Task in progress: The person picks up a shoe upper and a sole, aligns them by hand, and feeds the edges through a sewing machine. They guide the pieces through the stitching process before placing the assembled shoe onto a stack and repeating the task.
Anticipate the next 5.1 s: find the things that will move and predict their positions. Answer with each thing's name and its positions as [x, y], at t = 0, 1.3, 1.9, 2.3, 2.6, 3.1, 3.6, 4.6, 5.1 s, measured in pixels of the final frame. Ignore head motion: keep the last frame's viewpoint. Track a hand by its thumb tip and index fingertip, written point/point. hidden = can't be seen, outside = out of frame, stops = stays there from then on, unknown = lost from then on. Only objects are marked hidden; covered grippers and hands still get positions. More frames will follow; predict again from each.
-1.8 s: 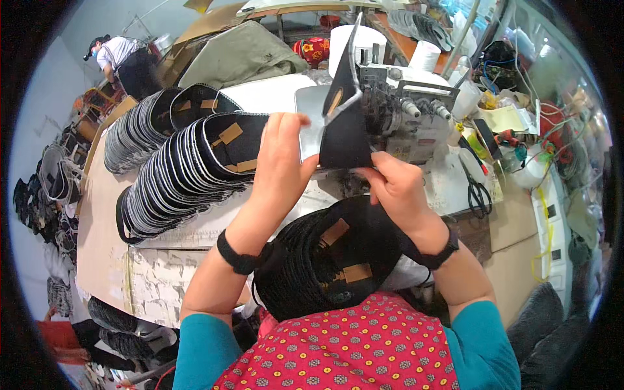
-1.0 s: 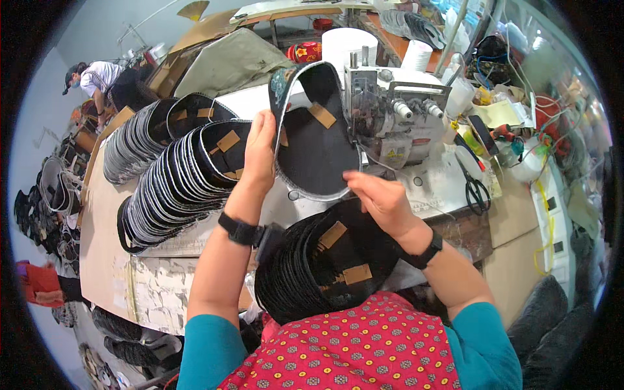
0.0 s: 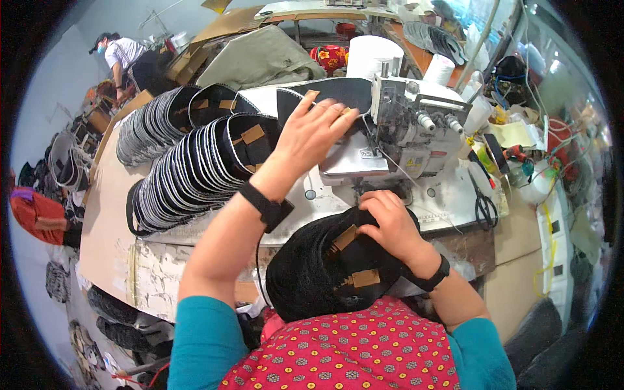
black shoe upper with tan tabs: [330, 102] [276, 134] [276, 134] [276, 134] [276, 134] [276, 134] [276, 134] hidden hidden
black shoe upper with tan tabs: [359, 256] [332, 155] [360, 129] [388, 143] [342, 163] [332, 143] [329, 116] [254, 146] [266, 140]
black shoe upper with tan tabs: hidden [361, 255] [361, 255] [361, 255] [361, 255] [361, 255] [361, 255] [377, 216] [344, 145]
left hand: [332, 132]/[345, 108] [312, 149]/[310, 160] [323, 165]/[329, 153] [351, 163]/[348, 134] [308, 134]/[319, 143] [292, 131]/[293, 144] [316, 135]/[300, 125] [270, 183]/[272, 171] [316, 116]/[322, 113]
right hand: [364, 231]/[367, 209] [375, 184]/[379, 165] [379, 185]/[380, 173] [380, 184]/[379, 175] [387, 208]/[383, 198] [374, 182]/[377, 170] [377, 209]/[379, 190] [419, 189]/[432, 181] [374, 168]/[372, 165]

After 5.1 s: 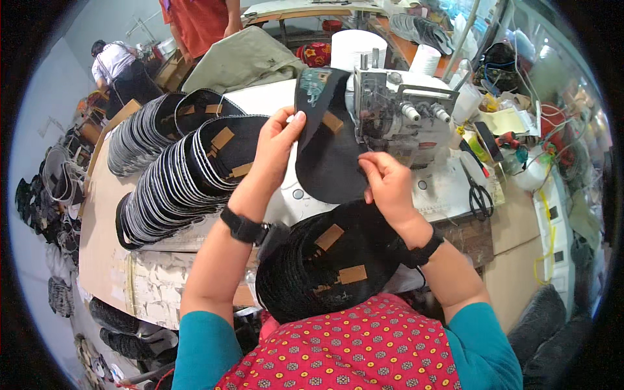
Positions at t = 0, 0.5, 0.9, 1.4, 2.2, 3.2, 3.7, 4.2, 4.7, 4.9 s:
black shoe upper with tan tabs: [328, 141] [307, 155] [344, 131] [386, 146] [310, 147] [244, 135] [241, 146] stops
black shoe upper with tan tabs: [347, 253] [347, 253] [347, 253] [347, 253] [347, 253] [352, 262] [337, 155] [312, 145] [338, 127] [353, 113]
left hand: [298, 114]/[305, 110] [325, 176]/[318, 191] [313, 176]/[321, 156] [345, 156]/[346, 126] [284, 138]/[284, 156] [258, 162]/[269, 145] [289, 145]/[298, 138] [287, 142]/[286, 157] [314, 176]/[329, 165] [314, 151]/[309, 116]
right hand: [362, 164]/[360, 160] [372, 173]/[372, 157] [368, 182]/[370, 172] [376, 181]/[374, 174] [364, 180]/[364, 164] [411, 230]/[419, 225] [376, 160]/[368, 155] [364, 175]/[364, 160] [369, 179]/[369, 168] [363, 172]/[363, 163]

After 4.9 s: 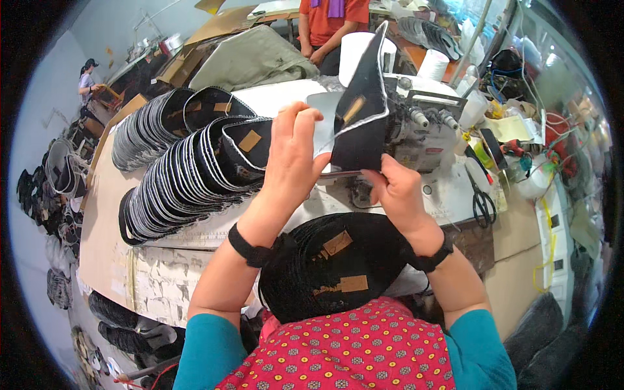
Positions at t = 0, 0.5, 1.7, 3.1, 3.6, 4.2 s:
black shoe upper with tan tabs: [361, 117] [351, 166] [307, 116] [245, 149] stops
black shoe upper with tan tabs: [353, 259] [353, 259] [353, 259] [319, 129] [321, 151] [374, 131]
left hand: [320, 153]/[317, 118] [321, 147]/[326, 147] [296, 122]/[268, 108] [286, 114]/[290, 122] [336, 183]/[351, 165] [340, 157]/[337, 118]
right hand: [368, 175]/[369, 166] [389, 193]/[381, 186] [357, 228]/[359, 210] [355, 184]/[357, 170] [374, 177]/[377, 168] [368, 180]/[365, 170]

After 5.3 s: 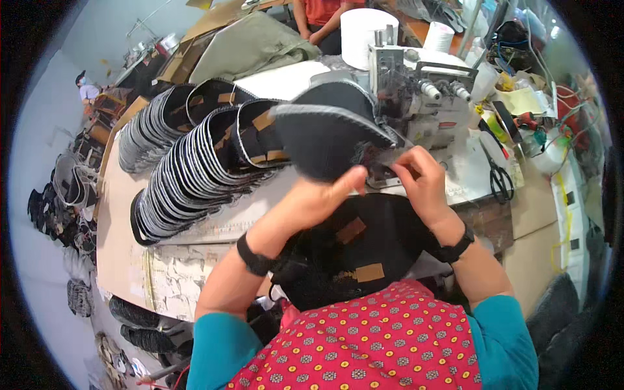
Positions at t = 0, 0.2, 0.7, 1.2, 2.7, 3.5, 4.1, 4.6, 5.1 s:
black shoe upper with tan tabs: [330, 132] [314, 95] [275, 121] [248, 131] [247, 136] [247, 136] [247, 136] hidden hidden
black shoe upper with tan tabs: [369, 248] [369, 248] [369, 248] [371, 154] [373, 76] [325, 103] [322, 96] [261, 131] [240, 141]
black shoe upper with tan tabs: hidden hidden hidden [367, 249] [367, 249] [367, 249] [367, 249] [367, 249] [371, 200]
left hand: [353, 162]/[352, 168] [307, 99]/[269, 84] [284, 165]/[297, 142] [289, 167]/[276, 155] [340, 131]/[332, 92] [282, 98]/[291, 103] [311, 103]/[284, 101] [289, 161]/[288, 149] [272, 191]/[252, 169]
right hand: [395, 170]/[403, 163] [380, 204]/[383, 191] [389, 227]/[385, 208] [406, 158]/[397, 147] [378, 150]/[381, 145] [377, 155]/[376, 148] [387, 189]/[392, 182] [385, 233]/[375, 210] [412, 165]/[406, 151]

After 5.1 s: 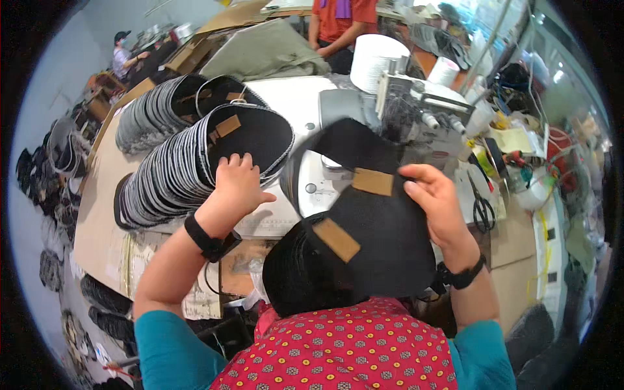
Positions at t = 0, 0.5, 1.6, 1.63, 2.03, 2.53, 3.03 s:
black shoe upper with tan tabs: [250, 141] [265, 137] stops
black shoe upper with tan tabs: [366, 214] [345, 130] [394, 99] [401, 103] [348, 162] [334, 139] [334, 116]
left hand: [268, 196]/[252, 171] [323, 106]/[325, 106] [351, 155]/[341, 118] [354, 156]/[347, 120] [313, 124]/[322, 133] [300, 126]/[300, 141] [331, 137]/[313, 124]
right hand: [406, 188]/[403, 175] [370, 179]/[369, 170] [377, 172]/[378, 160] [379, 175]/[379, 161] [390, 209]/[386, 198] [379, 178]/[380, 164] [396, 198]/[403, 185]

